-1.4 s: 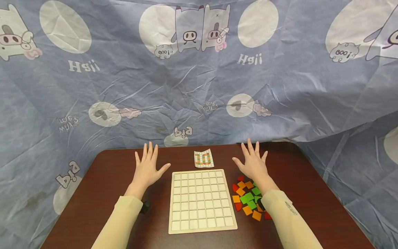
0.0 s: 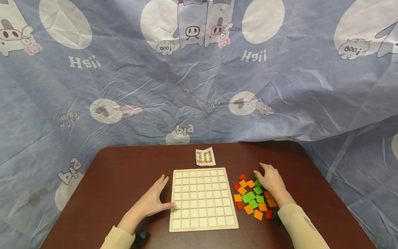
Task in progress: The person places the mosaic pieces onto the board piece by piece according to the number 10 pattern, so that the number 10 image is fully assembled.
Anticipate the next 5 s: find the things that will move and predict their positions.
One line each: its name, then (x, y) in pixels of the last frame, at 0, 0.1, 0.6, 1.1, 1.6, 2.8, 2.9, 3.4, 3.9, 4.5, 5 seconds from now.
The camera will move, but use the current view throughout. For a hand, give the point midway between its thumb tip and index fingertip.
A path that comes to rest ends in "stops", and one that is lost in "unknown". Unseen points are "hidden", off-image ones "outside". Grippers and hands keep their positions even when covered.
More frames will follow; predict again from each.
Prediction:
green square tile: hidden hidden (259, 175) (258, 176) (257, 177) (188, 174) (183, 176) (178, 179) stops
left hand: (176, 191) (178, 194) (182, 208) (183, 210) unknown
right hand: (262, 168) (262, 169) (262, 175) (262, 177) (262, 177) (193, 172) (187, 174) (181, 178) (183, 180) (208, 168) (253, 173)

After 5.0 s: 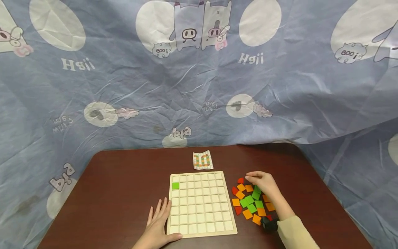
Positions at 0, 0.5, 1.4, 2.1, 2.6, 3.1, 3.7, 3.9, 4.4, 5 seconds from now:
green square tile: (257, 190) (258, 190) (257, 188) (227, 175) (195, 177) (183, 183) stops
right hand: (251, 176) (261, 190) (262, 189) (232, 174) (200, 176) (188, 182) (188, 185) (188, 184) (208, 169) (251, 176)

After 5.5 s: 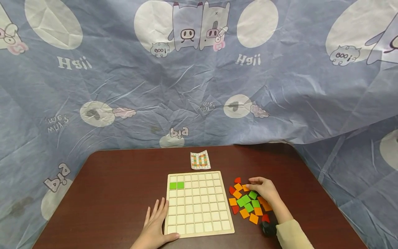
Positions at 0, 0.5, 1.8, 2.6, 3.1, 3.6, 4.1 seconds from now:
orange square tile: (246, 187) (247, 187) (230, 175) (190, 182) (181, 191) stops
right hand: (252, 184) (250, 188) (235, 176) (194, 181) (185, 190) stops

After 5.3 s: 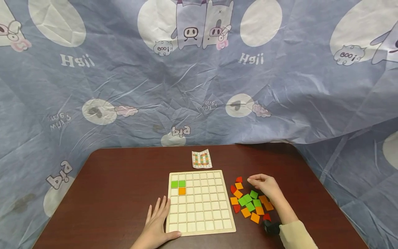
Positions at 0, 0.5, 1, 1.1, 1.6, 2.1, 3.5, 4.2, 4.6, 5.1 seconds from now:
green square tile: (254, 194) (254, 194) (255, 195) (255, 195) (253, 191) (226, 184) (182, 198) stops
right hand: (253, 180) (257, 192) (258, 195) (258, 195) (256, 190) (230, 182) (185, 197) (186, 198) (199, 184) (239, 176)

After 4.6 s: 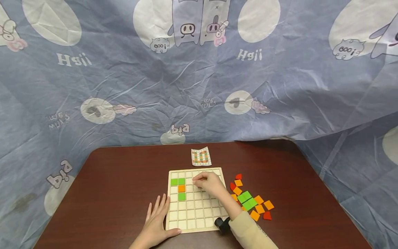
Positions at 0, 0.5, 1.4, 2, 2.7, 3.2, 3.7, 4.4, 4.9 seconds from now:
orange square tile: (269, 205) (269, 205) (269, 205) (268, 204) (266, 199) (241, 190) (208, 191) (183, 202) (182, 205)
right hand: (198, 182) (238, 173) (271, 196) (271, 205) (268, 198) (244, 190) (211, 190) (186, 202) (185, 205)

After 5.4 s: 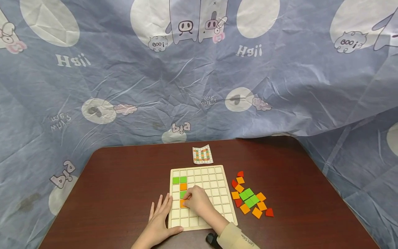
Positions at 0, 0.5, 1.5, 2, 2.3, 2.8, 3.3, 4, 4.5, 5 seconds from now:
orange square tile: (261, 197) (261, 197) (261, 197) (261, 197) (261, 197) (260, 197) (260, 192) (227, 186) (193, 202) (184, 211)
right hand: (188, 203) (197, 191) (262, 185) (265, 194) (264, 197) (265, 199) (265, 194) (231, 187) (197, 201) (188, 211)

